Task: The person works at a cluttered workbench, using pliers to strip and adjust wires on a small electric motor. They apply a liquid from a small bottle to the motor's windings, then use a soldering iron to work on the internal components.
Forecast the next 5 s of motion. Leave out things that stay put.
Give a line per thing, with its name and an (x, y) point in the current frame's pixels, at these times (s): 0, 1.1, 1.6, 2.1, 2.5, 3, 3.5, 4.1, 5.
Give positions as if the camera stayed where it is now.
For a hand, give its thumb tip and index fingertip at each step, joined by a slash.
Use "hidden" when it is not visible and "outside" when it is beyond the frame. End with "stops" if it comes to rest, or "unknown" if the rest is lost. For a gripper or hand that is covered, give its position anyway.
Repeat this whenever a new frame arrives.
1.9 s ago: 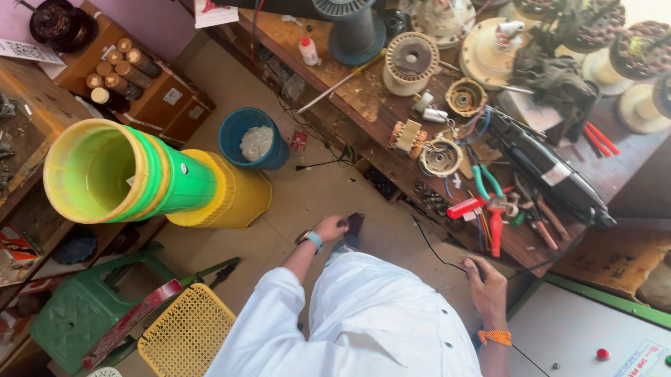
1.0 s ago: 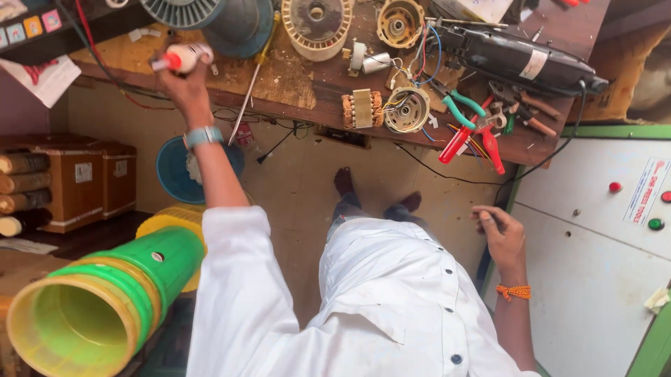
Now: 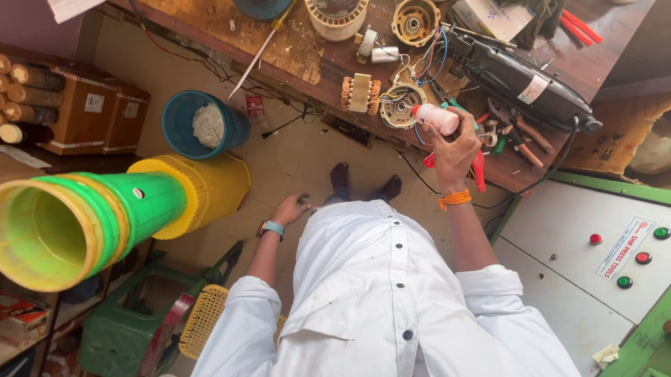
small white bottle with red nozzle: (436, 118) (429, 113) (428, 98) (432, 99) (449, 99) (442, 102) (438, 100) (460, 106) (532, 181)
left hand: (318, 203)/(313, 190) (306, 205)/(301, 197) (308, 202)/(304, 194) (309, 202)/(305, 195) (310, 198)/(307, 191) (309, 197)/(305, 189) (311, 199)/(307, 191) (310, 195)/(307, 188) (317, 188)/(315, 180)
right hand: (426, 124)/(449, 110) (417, 119)/(439, 101) (418, 101)/(435, 87) (419, 103)/(437, 90) (440, 103)/(457, 86) (434, 106)/(448, 93) (430, 102)/(446, 89) (458, 106)/(464, 95) (523, 189)/(528, 165)

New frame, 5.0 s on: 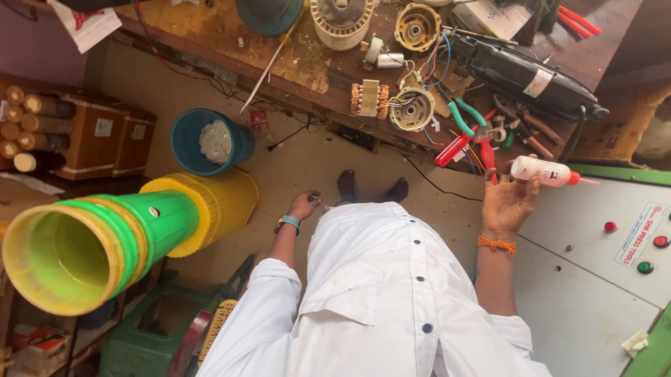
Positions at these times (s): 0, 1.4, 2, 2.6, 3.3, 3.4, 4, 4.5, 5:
left hand: (329, 195)/(326, 187) (358, 206)/(353, 194) (331, 156)/(328, 145) (357, 132)/(352, 71) (368, 148)/(366, 77) (368, 147)/(365, 76) (368, 133)/(362, 84) (363, 123)/(348, 94) (364, 111)/(349, 86)

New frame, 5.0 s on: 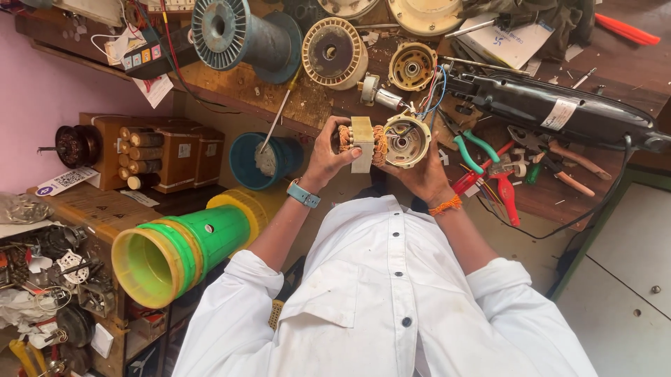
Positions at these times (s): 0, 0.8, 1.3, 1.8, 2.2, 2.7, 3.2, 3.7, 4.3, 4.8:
motor stator with copper windings: (362, 145) (350, 135) (349, 134) (350, 138) (351, 142) (354, 140) (346, 139) (354, 139) stops
round metal motor end housing with wires: (405, 140) (390, 134) (388, 144) (388, 138) (393, 141) (392, 144) (377, 140) (377, 139) (382, 137) (379, 143)
left hand: (360, 152)/(351, 125) (351, 149)/(331, 120) (350, 149)/(330, 120) (350, 153)/(331, 122) (354, 159)/(332, 126) (352, 153)/(335, 124) (347, 158)/(323, 124) (354, 159)/(331, 124) (357, 159)/(335, 123) (356, 166)/(335, 124)
right hand: (439, 131)/(398, 123) (404, 147)/(382, 131) (401, 134)/(379, 129) (415, 124)/(384, 119) (413, 115)/(399, 117) (409, 131)/(381, 119) (393, 121)/(383, 123) (393, 115)/(382, 125) (404, 142)/(372, 123) (409, 142)/(375, 115)

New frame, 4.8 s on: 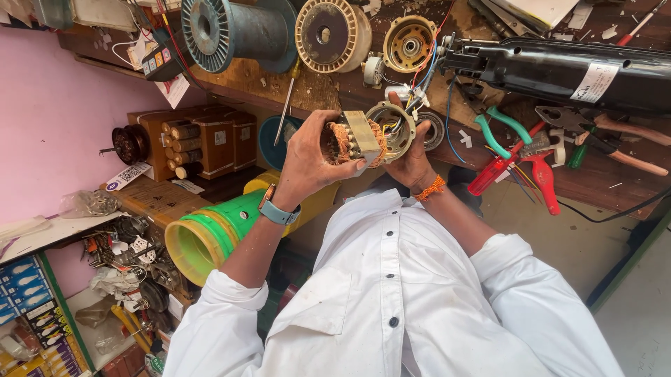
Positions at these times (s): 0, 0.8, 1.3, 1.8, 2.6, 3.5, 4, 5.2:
motor stator with copper windings: (359, 140) (362, 134) (364, 133) (369, 134) (363, 135) (383, 132) (387, 120) (456, 156)
round metal motor end housing with wires: (391, 131) (397, 128) (394, 130) (396, 133) (391, 136) (424, 129) (430, 105) (430, 112)
left hand: (364, 162)/(339, 116) (369, 159)/(343, 113) (369, 158)/(345, 110) (374, 159)/(352, 112) (369, 147)/(345, 108) (364, 132)/(378, 115) (398, 140)/(366, 104) (414, 77)/(453, 92)
right hand: (428, 124)/(390, 94) (427, 99)/(411, 105) (427, 114)/(387, 107) (419, 106)/(412, 114) (423, 133)/(392, 104) (417, 134)/(429, 104) (452, 122)/(439, 114) (490, 150)/(459, 126)

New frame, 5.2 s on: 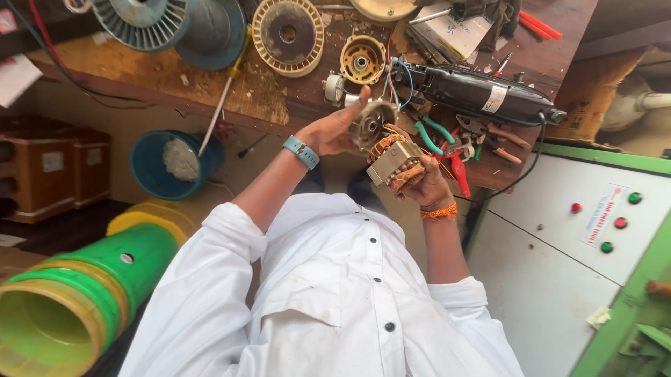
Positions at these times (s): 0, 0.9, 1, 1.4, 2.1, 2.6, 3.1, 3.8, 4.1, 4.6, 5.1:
motor stator with copper windings: (396, 163) (440, 184) (448, 185) (444, 181) (462, 173) (448, 176) (449, 168) (444, 171) (445, 170) (433, 168) (457, 163)
round metal motor end housing with wires: (372, 125) (401, 152) (406, 153) (408, 157) (414, 162) (415, 167) (423, 162) (424, 162) (428, 161) (412, 162) (429, 159)
left hand: (363, 92)/(386, 108) (401, 121)/(417, 126) (408, 123)/(422, 126) (415, 128)/(427, 128) (405, 133)/(412, 117) (415, 131)/(422, 133) (412, 112)/(431, 122) (421, 125)/(433, 128) (427, 122)/(439, 120) (396, 124)/(432, 132) (422, 127)/(446, 135)
right hand: (427, 156)/(393, 138) (484, 172)/(438, 164) (489, 181)/(442, 168) (477, 180)/(449, 156) (483, 179)/(475, 160) (449, 186)/(474, 160) (449, 180)/(478, 151) (443, 183)/(469, 154) (441, 180)/(469, 154) (433, 179)/(460, 150) (460, 176)/(489, 146)

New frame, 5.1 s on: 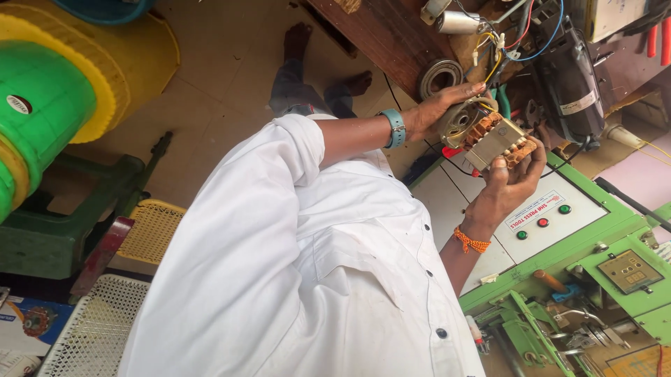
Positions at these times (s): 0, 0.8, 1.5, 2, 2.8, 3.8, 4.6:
motor stator with copper windings: (497, 143) (487, 141) (472, 136) (461, 133) (458, 128) (461, 127) (484, 115)
round metal motor end housing with wires: (464, 121) (463, 118) (448, 115) (442, 114) (437, 112) (441, 109) (463, 104)
left hand: (482, 85)/(493, 103) (491, 82)/(491, 96) (459, 80)/(472, 93) (465, 74)/(466, 93) (443, 75)/(467, 95) (452, 76)/(452, 108) (479, 74)/(486, 84)
right hand: (498, 160)/(534, 139) (476, 147)/(519, 130) (455, 148)/(500, 125) (444, 145)/(489, 125) (435, 145)/(485, 116) (422, 136)/(493, 103) (457, 123)/(507, 97)

